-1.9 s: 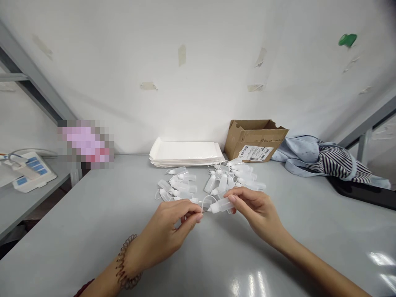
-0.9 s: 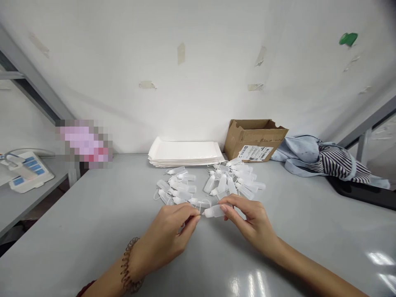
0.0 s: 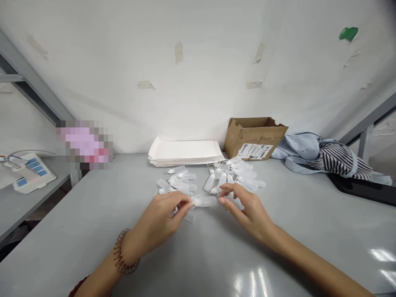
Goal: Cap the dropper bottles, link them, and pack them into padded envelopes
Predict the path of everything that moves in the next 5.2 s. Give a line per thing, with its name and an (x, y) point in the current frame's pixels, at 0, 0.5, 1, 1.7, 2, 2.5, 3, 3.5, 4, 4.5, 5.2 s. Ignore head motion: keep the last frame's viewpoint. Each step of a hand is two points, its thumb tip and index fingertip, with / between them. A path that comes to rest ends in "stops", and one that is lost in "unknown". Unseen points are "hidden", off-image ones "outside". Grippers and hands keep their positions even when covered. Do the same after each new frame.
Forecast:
small translucent dropper bottle with tethered cap: (204, 201) (178, 186) hidden hidden hidden hidden hidden hidden hidden hidden hidden
small translucent dropper bottle with tethered cap: hidden (239, 185) (237, 182) (223, 190) (222, 194) (216, 200) (216, 201) (216, 201) (217, 201) stops
left hand: (190, 204)/(191, 209) (172, 184)/(170, 184) (185, 193)/(187, 192) (205, 214)/(206, 224) (198, 207)/(200, 212) (197, 207)/(201, 205) (198, 207)/(200, 206) (198, 209)/(201, 208) (199, 209)/(199, 205) (199, 209)/(199, 206) (200, 209)/(202, 209)
right hand: (222, 198)/(220, 193) (232, 187)/(233, 188) (234, 182)/(233, 178) (227, 197)/(222, 186) (229, 196)/(222, 188) (227, 201)/(218, 194) (226, 202)/(216, 196) (228, 201)/(218, 197) (231, 202)/(220, 196) (232, 201)/(220, 197) (237, 203)/(219, 201)

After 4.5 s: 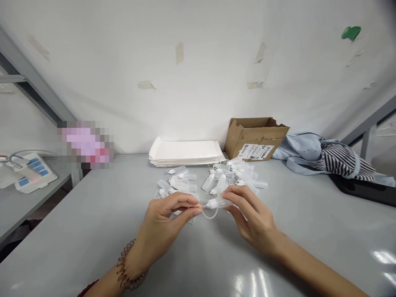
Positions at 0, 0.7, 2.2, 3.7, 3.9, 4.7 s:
small translucent dropper bottle with tethered cap: (218, 202) (219, 205) (216, 207) (177, 175) hidden hidden
small translucent dropper bottle with tethered cap: hidden hidden hidden (231, 182) (226, 184) (225, 194)
left hand: (199, 210)/(199, 207) (200, 210)/(202, 209) (203, 216)/(202, 203) (173, 182)/(174, 180) (183, 189)/(185, 186) (203, 221)/(205, 229)
right hand: (232, 202)/(221, 198) (238, 204)/(220, 202) (232, 204)/(218, 202) (234, 188)/(224, 189) (233, 189)/(230, 192) (235, 200)/(232, 208)

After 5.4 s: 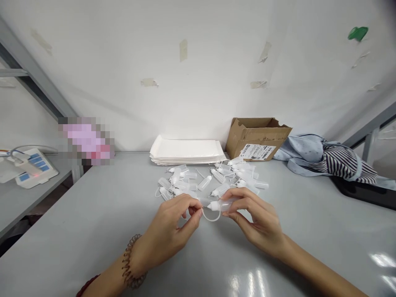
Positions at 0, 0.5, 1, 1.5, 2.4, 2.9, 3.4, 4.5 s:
small translucent dropper bottle with tethered cap: (220, 205) (220, 206) (220, 206) (219, 206) (217, 209) (218, 211) (178, 175) hidden
small translucent dropper bottle with tethered cap: (220, 190) (220, 190) (220, 190) (220, 190) (220, 190) (220, 190) (221, 190) (225, 196)
left hand: (198, 211)/(202, 215) (199, 211)/(203, 214) (199, 211)/(203, 214) (198, 212)/(203, 215) (200, 213)/(206, 217) (202, 214)/(209, 217) (170, 185)/(171, 192) (212, 228)/(214, 224)
right hand: (230, 208)/(227, 215) (232, 207)/(226, 216) (233, 207)/(226, 218) (234, 208)/(226, 220) (234, 212)/(225, 224) (231, 213)/(224, 227) (234, 200)/(213, 192) (227, 201)/(221, 191)

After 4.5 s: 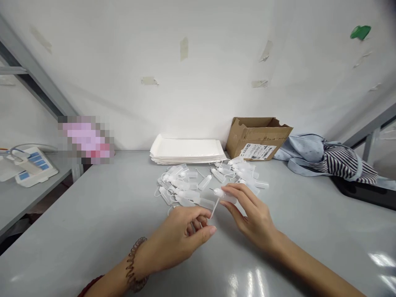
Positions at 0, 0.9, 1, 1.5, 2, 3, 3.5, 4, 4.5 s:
small translucent dropper bottle with tethered cap: (226, 196) (219, 205) (219, 205) (219, 207) (219, 207) (219, 208) (218, 210) (217, 210) (174, 175)
left hand: (212, 227)/(214, 224) (197, 201)/(198, 202) (198, 201)/(200, 203) (200, 206)/(204, 208) (199, 205)/(203, 207) (200, 208)/(206, 213) (201, 210)/(208, 214) (200, 209)/(206, 213) (172, 185)/(173, 188)
right hand: (228, 200)/(221, 190) (223, 211)/(215, 201) (223, 211)/(214, 201) (223, 213)/(213, 203) (225, 215)/(213, 202) (227, 213)/(213, 201) (227, 213)/(211, 205) (222, 213)/(210, 204) (245, 185)/(250, 189)

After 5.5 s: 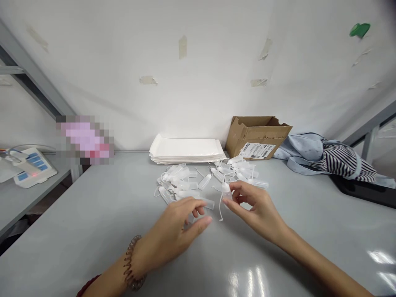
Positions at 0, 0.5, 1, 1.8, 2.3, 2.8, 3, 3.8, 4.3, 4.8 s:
small translucent dropper bottle with tethered cap: (228, 195) (225, 201) (225, 200) (220, 217) (219, 220) (220, 221) (221, 220) (222, 216) (220, 219) (217, 223)
left hand: (208, 218)/(209, 210) (208, 220)/(208, 231) (216, 229)/(216, 238) (199, 204)/(205, 212) (202, 206)/(207, 219) (202, 206)/(207, 220) (203, 207)/(207, 220) (204, 210)/(207, 225) (205, 215)/(206, 231) (203, 219)/(205, 236)
right hand: (226, 199)/(226, 193) (223, 207)/(222, 197) (223, 206)/(224, 196) (220, 224)/(211, 212) (221, 228)/(210, 218) (221, 229)/(211, 219) (222, 228)/(211, 217) (222, 224)/(213, 218) (221, 227)/(215, 226) (218, 229)/(211, 230)

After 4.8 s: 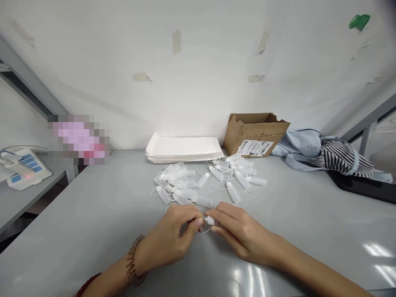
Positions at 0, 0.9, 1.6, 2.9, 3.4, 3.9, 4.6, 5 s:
small translucent dropper bottle with tethered cap: (215, 222) (174, 175) hidden hidden hidden hidden hidden hidden
small translucent dropper bottle with tethered cap: (233, 191) (234, 190) (229, 202) (220, 219) (221, 219) (220, 219) (222, 227) (223, 231)
left hand: (201, 218)/(202, 235) (169, 181)/(169, 179) (203, 211)/(206, 208) (202, 211)/(205, 219) (202, 212)/(206, 221) (202, 212)/(207, 219) (204, 220)/(208, 231) (207, 227)/(210, 240)
right hand: (215, 228)/(209, 228) (230, 192)/(230, 186) (220, 203)/(216, 193) (214, 224)/(209, 216) (214, 222)/(209, 214) (215, 223)/(210, 217) (219, 229)/(213, 227) (222, 233)/(222, 238)

